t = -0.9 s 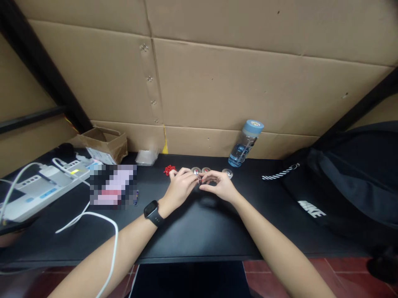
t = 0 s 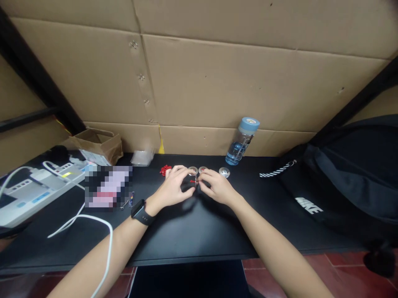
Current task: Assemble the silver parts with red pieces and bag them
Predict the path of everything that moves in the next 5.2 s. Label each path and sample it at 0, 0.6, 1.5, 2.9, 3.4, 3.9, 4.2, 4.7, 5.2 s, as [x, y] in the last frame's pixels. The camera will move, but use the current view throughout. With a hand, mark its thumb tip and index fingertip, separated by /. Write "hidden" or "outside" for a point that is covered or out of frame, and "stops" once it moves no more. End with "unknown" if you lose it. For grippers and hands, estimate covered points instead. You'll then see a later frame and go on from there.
silver disc: [197, 180] [195, 182] [203, 183] [224, 171] stops
small red piece: [193, 181] [200, 182] [206, 183] [228, 168] stops
left hand: [194, 188]/[197, 175] [196, 190]/[197, 178] [199, 197]/[207, 187] [199, 201]/[208, 188] [198, 201]/[203, 194] [197, 200]/[203, 194] [197, 200]/[202, 194] [192, 182]/[198, 173] [190, 173]/[193, 175]
right hand: [200, 183]/[198, 184] [206, 182]/[206, 184] [208, 181]/[207, 183] [231, 167]/[230, 170] [229, 168]/[229, 172] [230, 168]/[231, 171] [229, 170]/[229, 169] [209, 174]/[204, 171] [203, 169]/[204, 170]

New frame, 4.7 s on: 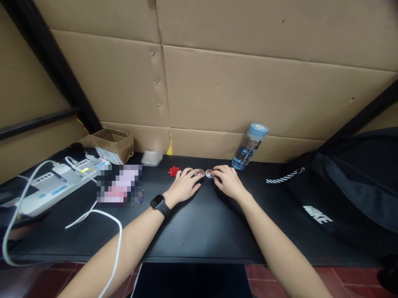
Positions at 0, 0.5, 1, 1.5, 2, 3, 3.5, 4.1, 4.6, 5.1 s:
silver disc with red piece: [199, 173] [198, 177] [199, 177] [199, 174] [201, 181] [201, 181] [199, 182] [200, 182] [199, 182] [223, 165]
silver disc with red piece: [210, 173] [209, 174] [206, 174] [208, 173] [204, 181] [203, 181] [202, 182] [202, 182] [202, 182] [225, 165]
small clear plastic bag: hidden hidden hidden hidden hidden hidden [152, 157] [152, 156] [141, 145] [204, 176]
left hand: [199, 184]/[205, 175] [197, 175]/[200, 177] [199, 174]/[200, 176] [196, 172]/[196, 173] [201, 181]/[199, 182] [199, 182]/[200, 182] [148, 155]/[146, 151] [145, 157]/[145, 153] [132, 148]/[131, 146] [200, 186]/[207, 184]
right hand: [216, 177]/[211, 174] [210, 172]/[211, 173] [209, 171]/[208, 172] [211, 172]/[210, 173] [207, 180]/[208, 182] [201, 189]/[200, 176] [201, 188]/[200, 177] [201, 188]/[200, 177] [200, 188]/[199, 177] [222, 171]/[224, 161]

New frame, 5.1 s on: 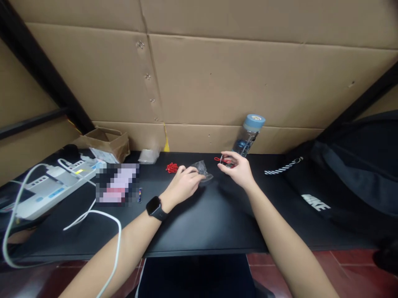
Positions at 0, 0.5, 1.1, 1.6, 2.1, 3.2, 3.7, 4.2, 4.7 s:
silver disc with red piece: [221, 159] [219, 168] [211, 180] [210, 180] [206, 180] [206, 174] [202, 174] stops
silver disc with red piece: [223, 159] [221, 168] [213, 180] [212, 180] [208, 180] [208, 174] [203, 173] stops
left hand: [198, 181]/[205, 179] [200, 190]/[205, 185] [200, 193]/[207, 183] [200, 193]/[207, 185] [200, 193]/[208, 185] [201, 194]/[207, 185] [201, 195]/[207, 184] [200, 200]/[211, 192] [199, 199]/[210, 196]
right hand: [219, 165]/[221, 154] [218, 172]/[216, 160] [212, 184]/[210, 182] [209, 184]/[209, 181] [210, 183]/[205, 179] [209, 177]/[205, 176] [205, 176]/[204, 175] stops

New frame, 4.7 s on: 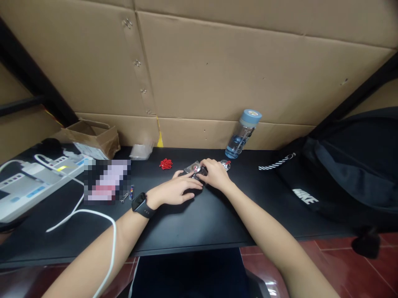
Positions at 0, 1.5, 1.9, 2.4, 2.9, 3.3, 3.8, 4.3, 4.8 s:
silver disc with red piece: [196, 170] [194, 173] [193, 175] [195, 172] [196, 172] [187, 164] hidden hidden hidden
silver disc with red piece: [197, 170] [196, 173] [195, 175] [196, 172] [197, 172] [188, 165] hidden hidden hidden
small clear plastic bag: [193, 169] [194, 173] [193, 175] [195, 172] [195, 171] [187, 163] [172, 146] [166, 149] [169, 149]
left hand: [194, 195]/[205, 192] [190, 173]/[185, 180] [188, 176]/[194, 174] [192, 172]/[192, 174] [190, 168]/[191, 170] [179, 161]/[182, 163] [143, 147]/[147, 145] [142, 151]/[146, 149] [144, 154]/[145, 146]
right hand: [199, 174]/[201, 168] [202, 175]/[196, 167] [200, 179]/[196, 176] [200, 172]/[196, 173] [198, 169]/[194, 171] [189, 168]/[187, 164] [174, 148]/[174, 147] [171, 154]/[170, 153] [224, 150]/[217, 147]

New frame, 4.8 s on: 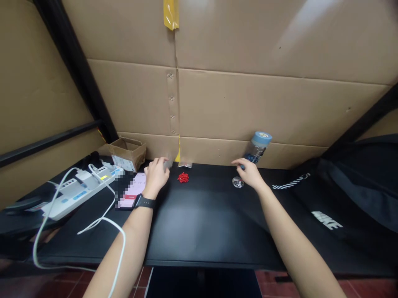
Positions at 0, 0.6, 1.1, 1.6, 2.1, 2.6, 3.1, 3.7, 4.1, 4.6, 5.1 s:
silver disc: [238, 182] [236, 179] [215, 196] stops
silver disc: hidden hidden [239, 179] [238, 181] [237, 181] [237, 181] [237, 178] [217, 181] [215, 181] [211, 182] [209, 183]
small red piece: [241, 179] [239, 178] [218, 193] stops
small red piece: hidden hidden hidden hidden hidden [196, 176] [204, 180] [209, 181] stops
left hand: [166, 168]/[168, 160] [167, 167]/[167, 160] [182, 178]/[185, 175] [188, 177]/[188, 177] [188, 177]/[188, 179] [196, 176]/[197, 177] [204, 180]/[204, 180] [210, 182]/[210, 183] [210, 183]/[210, 184] [208, 183]/[209, 184] [213, 183]/[212, 188]
right hand: [238, 167]/[230, 164] [238, 178]/[237, 179] [222, 191]/[219, 186] [238, 185]/[233, 179] [239, 185]/[235, 180] [236, 184]/[235, 180] [237, 180]/[237, 176] [217, 190]/[220, 175] [215, 191]/[219, 176] [210, 191]/[214, 182] [215, 184]/[212, 184]

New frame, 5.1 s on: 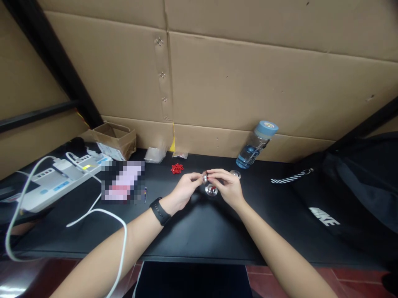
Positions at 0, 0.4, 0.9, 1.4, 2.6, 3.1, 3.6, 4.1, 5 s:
silver disc: [205, 178] [206, 177] [208, 176] [218, 177] [223, 189] stops
small red piece: [207, 176] [208, 176] [211, 178] [220, 177] hidden hidden hidden [226, 188] [226, 187]
small clear plastic bag: hidden hidden hidden hidden [155, 153] [151, 151] [156, 151] [155, 152] [209, 163]
left hand: [209, 177]/[208, 182] [209, 177]/[210, 179] [207, 176]/[211, 170] [207, 180]/[208, 178] [152, 155]/[151, 150] [146, 151]/[139, 144] [151, 154]/[154, 152] [155, 153]/[150, 147] [208, 182]/[212, 172]
right hand: [211, 179]/[207, 178] [211, 177]/[209, 177] [215, 176]/[213, 178] [224, 174]/[222, 176] [225, 185]/[224, 185] [226, 184]/[225, 184] [225, 185]/[224, 184] [225, 185]/[225, 184] [229, 183]/[227, 182]

